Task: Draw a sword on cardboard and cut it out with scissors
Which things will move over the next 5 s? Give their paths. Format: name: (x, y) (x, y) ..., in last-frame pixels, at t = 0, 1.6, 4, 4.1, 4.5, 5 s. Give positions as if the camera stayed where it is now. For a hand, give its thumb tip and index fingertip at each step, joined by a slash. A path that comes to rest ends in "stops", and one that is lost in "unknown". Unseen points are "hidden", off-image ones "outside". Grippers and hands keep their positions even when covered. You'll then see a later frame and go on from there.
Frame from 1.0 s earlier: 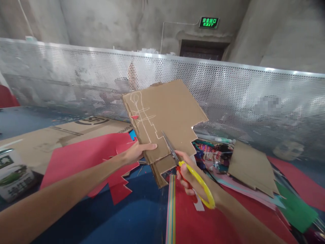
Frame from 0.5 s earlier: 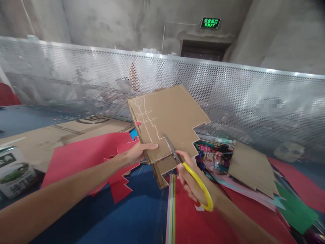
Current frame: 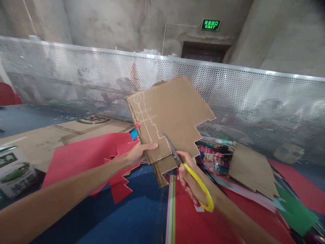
brown cardboard sheet with sword drawing: (170, 122) (178, 138) (181, 142) (175, 141) (179, 139) (199, 128)
scissors with yellow and red handles: (183, 168) (188, 169) (198, 168) (194, 169) (188, 170) (182, 171)
left hand: (159, 145)/(161, 142) (156, 147)/(157, 140) (159, 144)/(160, 118) (158, 132)/(156, 119) (156, 136)/(156, 126) (165, 138)/(162, 125)
right hand: (177, 164)/(175, 152) (190, 150)/(172, 171) (195, 154)/(187, 168) unknown

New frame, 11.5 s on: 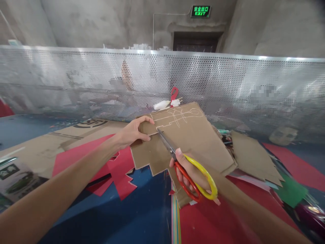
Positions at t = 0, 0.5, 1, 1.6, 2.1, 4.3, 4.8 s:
brown cardboard sheet with sword drawing: (187, 142) (185, 145) (185, 144) (184, 144) (185, 145) (185, 131) (180, 124)
scissors with yellow and red handles: (181, 161) (181, 164) (178, 162) (177, 162) (174, 164) hidden (197, 153)
left hand: (152, 140)/(152, 125) (151, 142)/(153, 127) (151, 140)/(152, 127) (152, 141)/(152, 127) (153, 141)/(152, 127) (151, 126)/(153, 125) (150, 123)/(148, 125)

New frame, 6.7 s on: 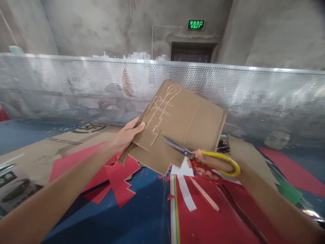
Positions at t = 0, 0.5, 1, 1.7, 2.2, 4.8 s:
brown cardboard sheet with sword drawing: (178, 127) (150, 190) (153, 193) (153, 164) (149, 134) (130, 136)
scissors with yellow and red handles: hidden (212, 137) (203, 147) (230, 150) (202, 153) (183, 174)
left hand: (147, 124)/(149, 121) (131, 142)/(136, 139) (138, 147)/(144, 143) (133, 121)/(137, 127) (165, 152)/(175, 156) (156, 143)/(164, 153)

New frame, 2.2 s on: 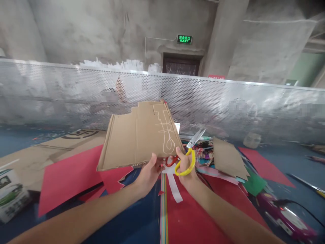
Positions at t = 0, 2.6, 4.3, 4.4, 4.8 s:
brown cardboard sheet with sword drawing: (141, 137) (124, 140) hidden hidden (142, 140)
scissors with yellow and red handles: (187, 152) (171, 169) (200, 154) (202, 154) (184, 159)
left hand: (155, 152)/(165, 156) (148, 146)/(155, 154) unknown
right hand: (175, 146)/(180, 146) (164, 167)/(171, 178) (196, 148)/(192, 159) (198, 147)/(193, 158) (181, 154)/(178, 164)

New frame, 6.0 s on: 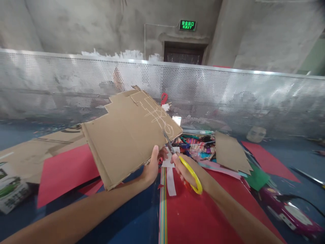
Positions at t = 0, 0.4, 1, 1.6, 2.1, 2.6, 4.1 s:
left hand: (157, 146)/(166, 153) (156, 147)/(166, 154) (155, 147)/(165, 157) (158, 151)/(168, 162) (159, 149)/(166, 164) (160, 151)/(167, 164) (159, 149)/(165, 156)
right hand: (172, 156)/(175, 167) (171, 155)/(172, 168) (169, 154)/(171, 169) (171, 153)/(170, 169) (172, 153)/(167, 169) (173, 152)/(166, 168) unknown

